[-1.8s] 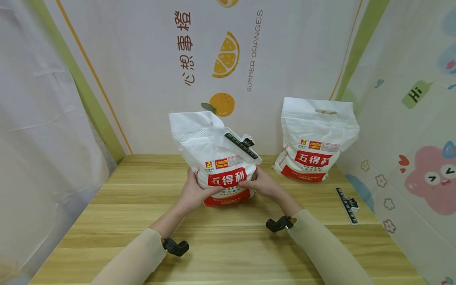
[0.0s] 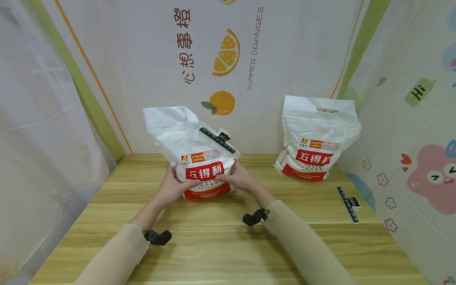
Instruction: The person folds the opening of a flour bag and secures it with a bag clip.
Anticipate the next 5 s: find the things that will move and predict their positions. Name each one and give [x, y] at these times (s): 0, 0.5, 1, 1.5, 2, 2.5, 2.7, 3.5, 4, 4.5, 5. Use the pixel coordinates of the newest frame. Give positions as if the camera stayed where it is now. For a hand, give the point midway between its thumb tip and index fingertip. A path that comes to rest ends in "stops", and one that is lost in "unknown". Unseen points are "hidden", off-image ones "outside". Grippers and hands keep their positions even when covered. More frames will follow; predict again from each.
white flour bag with black clip: [197, 155] [188, 154] [183, 153] [180, 151] [175, 147] [174, 143] stops
left hand: [188, 169] [181, 168] [175, 166] [170, 163] [167, 161] [163, 158] [163, 158] [160, 157] [157, 164] [184, 168] [218, 180]
right hand: [213, 169] [208, 167] [205, 164] [203, 161] [199, 157] [197, 156] [198, 156] [199, 156] [210, 160] [230, 170] [257, 177]

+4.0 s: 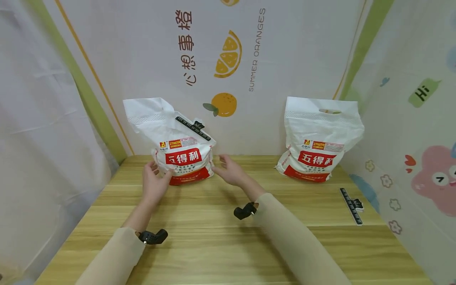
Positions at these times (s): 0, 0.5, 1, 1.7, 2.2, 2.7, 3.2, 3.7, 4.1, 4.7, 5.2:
white flour bag with handle slot: [318, 140] [318, 140] [318, 140] [318, 140] [318, 140] [319, 138] [320, 138] [319, 141] [315, 143] [307, 146] [298, 149]
left hand: [159, 165] [186, 170] [220, 182] [258, 175] [279, 159] [285, 148] [293, 148] [291, 153] [295, 163] [286, 166] [280, 168]
right hand: [212, 161] [232, 172] [260, 179] [315, 164] [345, 159] [340, 153] [329, 151] [328, 153] [318, 164] [308, 167] [299, 170]

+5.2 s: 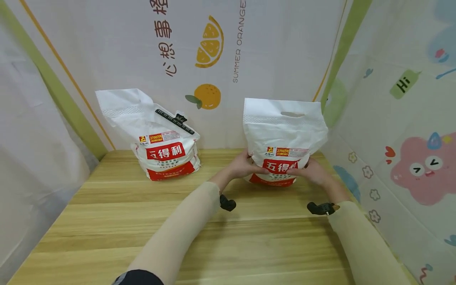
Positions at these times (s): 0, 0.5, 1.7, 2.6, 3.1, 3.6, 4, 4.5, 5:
white flour bag with handle slot: [283, 142] [271, 146] [246, 153] [233, 156] [228, 157] [225, 158] stops
left hand: [265, 162] [253, 166] [227, 176] [215, 179] [210, 180] [207, 182] [206, 184] [205, 183] [181, 147]
right hand: [284, 163] [276, 167] [253, 176] [241, 178] [236, 179] [234, 180] [234, 182] [235, 182] [256, 161]

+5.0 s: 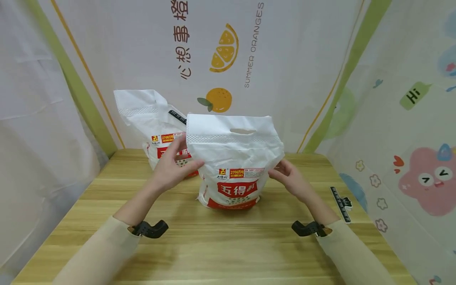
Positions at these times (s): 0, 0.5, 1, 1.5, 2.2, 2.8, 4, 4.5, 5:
left hand: [194, 148] [217, 109] [252, 121] [255, 127] [252, 127] [257, 131] [262, 141] [262, 150] [255, 143]
right hand: [265, 164] [272, 153] [268, 151] [265, 151] [270, 162] [269, 157] [276, 160] [270, 157] [262, 157]

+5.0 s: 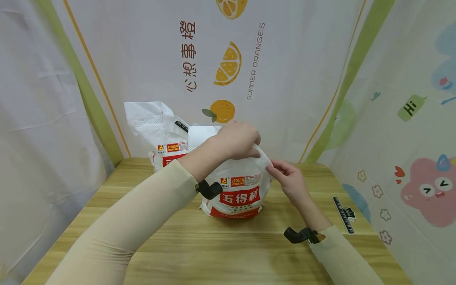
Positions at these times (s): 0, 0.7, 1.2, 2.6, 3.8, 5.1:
left hand: [256, 152] [256, 153] [254, 151] [243, 149] [245, 142] [244, 143]
right hand: [264, 166] [265, 170] [268, 177] [253, 161] [249, 156] [248, 152]

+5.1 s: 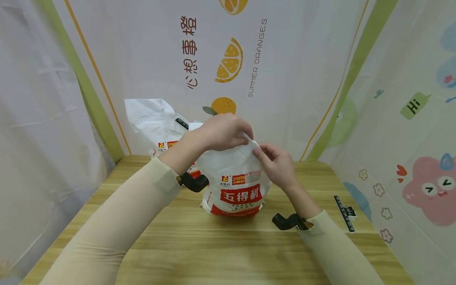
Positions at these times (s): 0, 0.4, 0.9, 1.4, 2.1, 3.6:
left hand: [246, 141] [246, 142] [250, 145] [248, 146] [252, 150] [246, 147]
right hand: [250, 150] [252, 156] [257, 163] [259, 166] [261, 169] [266, 174]

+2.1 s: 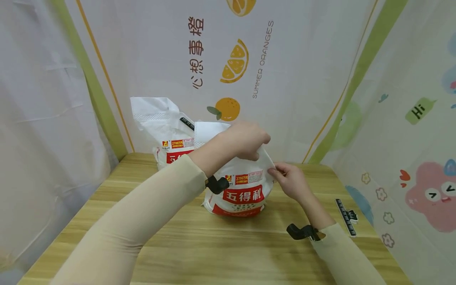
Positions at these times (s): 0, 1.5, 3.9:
right hand: [264, 170] [269, 176] [349, 209]

